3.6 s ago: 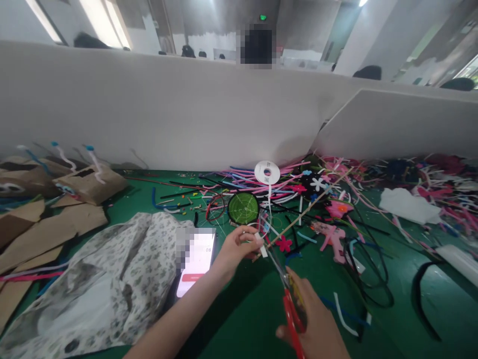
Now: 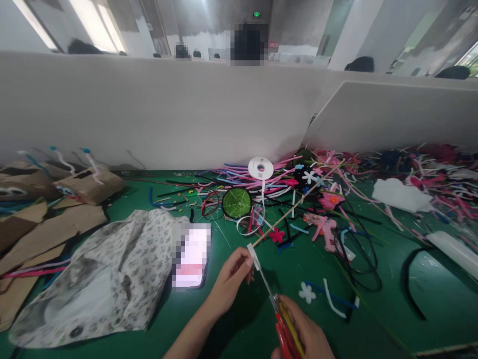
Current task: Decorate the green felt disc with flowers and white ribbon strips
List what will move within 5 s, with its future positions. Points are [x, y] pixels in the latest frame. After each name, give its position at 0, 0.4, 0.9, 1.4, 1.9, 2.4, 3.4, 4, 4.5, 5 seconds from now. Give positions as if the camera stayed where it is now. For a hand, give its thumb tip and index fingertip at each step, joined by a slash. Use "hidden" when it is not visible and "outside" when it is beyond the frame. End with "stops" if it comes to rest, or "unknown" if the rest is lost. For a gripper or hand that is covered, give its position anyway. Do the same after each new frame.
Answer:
short white ribbon strip: [253, 256] [257, 264] [256, 266] [255, 267] [262, 277] [259, 274] [259, 276] [260, 286] stops
left hand: [252, 259]/[253, 267] [258, 267]/[258, 274] [253, 262]/[253, 275] [251, 261]/[252, 276] [259, 269]/[258, 285] [255, 266]/[254, 280] [256, 267]/[255, 280] [259, 275]/[257, 287] stops
right hand: [278, 346]/[275, 297] [282, 344]/[277, 297] [284, 344]/[276, 299] [277, 350]/[275, 303] [271, 347]/[275, 303] [278, 349]/[273, 295] [268, 350]/[274, 300] [271, 353]/[273, 300] [275, 347]/[270, 304] [280, 343]/[266, 308]

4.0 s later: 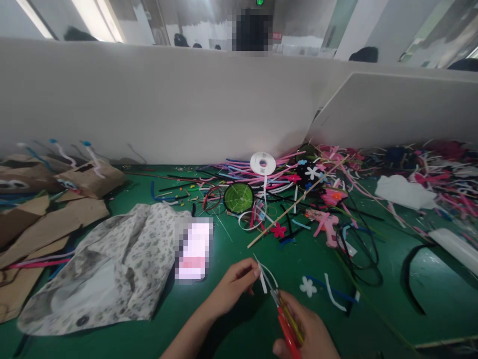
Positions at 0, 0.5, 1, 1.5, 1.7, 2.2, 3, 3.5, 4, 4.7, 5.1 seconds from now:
red and yellow scissors: [281, 308] [281, 307] [280, 307] [282, 307] [283, 307] [304, 299] [316, 313] [289, 314] [261, 315] [254, 295] [256, 294]
long white ribbon on spool: [259, 214] [259, 214] [259, 214] [259, 214] [259, 214] [259, 214] [267, 203] [268, 217] [245, 218] [248, 221] [259, 222]
short white ribbon strip: [262, 279] [264, 281] [264, 281] [265, 281] [267, 282] [258, 281] [245, 280] stops
left hand: [261, 269]/[259, 281] [263, 271]/[261, 282] [263, 270]/[261, 283] [264, 271]/[263, 284] [266, 271]/[263, 284] [256, 270]/[251, 280] [257, 216]/[262, 213] [239, 219]/[239, 218] [193, 255]/[189, 268] [220, 268]/[224, 278] [218, 265]/[222, 278]
right hand: [273, 343]/[274, 293] [276, 338]/[271, 297] [281, 334]/[267, 301] [287, 332]/[268, 305] [284, 333]/[268, 310] [318, 315]/[279, 296] [335, 336]/[297, 295] unknown

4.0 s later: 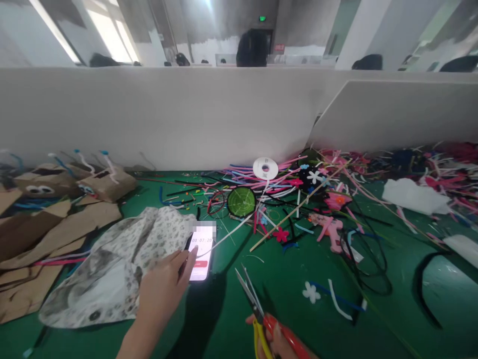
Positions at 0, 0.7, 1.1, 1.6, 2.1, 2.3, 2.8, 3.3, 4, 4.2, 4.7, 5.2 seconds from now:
red and yellow scissors: [261, 317] [254, 296] [256, 294] [280, 285] [293, 297] [294, 302] [284, 325] [284, 327] [288, 329] stops
long white ribbon on spool: [246, 220] [250, 224] [262, 225] [265, 208] stops
short white ribbon strip: hidden hidden hidden [234, 265] [246, 269] [250, 270] [251, 268] [254, 273] [254, 272] [254, 273] [253, 276] [254, 277]
left hand: [197, 254]/[192, 268] [221, 267]/[226, 278] [219, 264]/[223, 278] [232, 267]/[239, 265] [251, 273]/[249, 275] [253, 273]/[250, 273] [255, 273]/[251, 273] [256, 278]/[250, 271] [257, 278]/[245, 278] [256, 277]/[243, 279] [250, 274]/[252, 279] [249, 275]/[252, 281]
right hand: [270, 320]/[244, 325] [261, 292]/[241, 300] [262, 292]/[248, 306] [272, 301]/[272, 278] [285, 312]/[292, 273] [285, 327]/[292, 281] [287, 356]/[279, 302] [289, 356]/[278, 304] [294, 355]/[281, 306] [292, 351]/[283, 307] [292, 348]/[283, 308] [296, 355]/[283, 310]

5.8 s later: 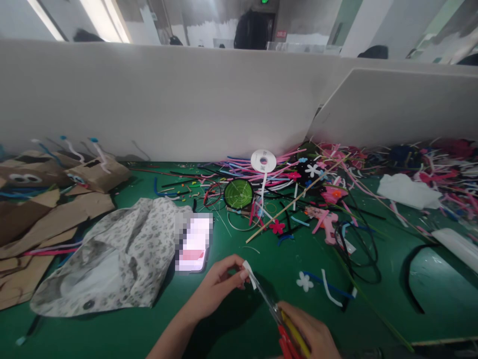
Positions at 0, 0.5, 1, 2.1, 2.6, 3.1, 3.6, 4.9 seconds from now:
short white ribbon strip: [250, 274] [251, 272] [254, 279] [257, 284] [260, 294] [260, 299] [261, 301] [262, 309]
left hand: [248, 271]/[249, 274] [247, 267]/[250, 273] [253, 272]/[254, 280] [254, 271]/[254, 286] [257, 278]/[255, 293] [258, 282]/[255, 297] [258, 284]/[256, 299] [259, 291]/[258, 305]
right hand: [284, 351]/[272, 303] [281, 349]/[272, 303] [280, 355]/[270, 303] [282, 353]/[272, 306] outside/[269, 303] outside/[270, 303] outside/[272, 307] outside/[270, 305]

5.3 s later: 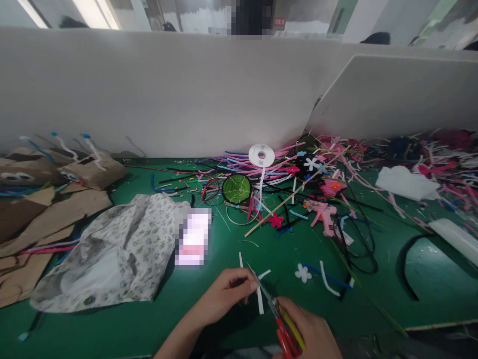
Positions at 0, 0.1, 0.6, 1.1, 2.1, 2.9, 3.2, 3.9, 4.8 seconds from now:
red and yellow scissors: [279, 319] [280, 319] [280, 313] [298, 290] [299, 304] [273, 272] [270, 271] [295, 259] [290, 305]
long white ribbon on spool: [261, 195] [261, 195] [261, 195] [261, 195] [257, 219] [249, 220] [249, 219] [257, 200] [257, 200]
short white ribbon strip: [260, 299] [259, 299] [260, 298] [248, 284] [248, 279] stops
wide white ribbon piece: hidden hidden hidden hidden hidden hidden hidden [237, 217] [257, 256]
left hand: [259, 282]/[256, 297] [259, 282]/[256, 296] [259, 282]/[255, 296] [251, 264]/[246, 274] [255, 235]/[254, 225] [233, 258]/[246, 238] [231, 257]/[245, 237] [238, 226]/[233, 195] [256, 256]/[246, 243]
right hand: [279, 352]/[271, 300] [278, 355]/[270, 301] [278, 343]/[275, 301] [331, 301]/[271, 293] [315, 312]/[284, 308] [274, 281]/[265, 284] [274, 283]/[263, 284] [303, 266]/[281, 262] [284, 339]/[280, 283]

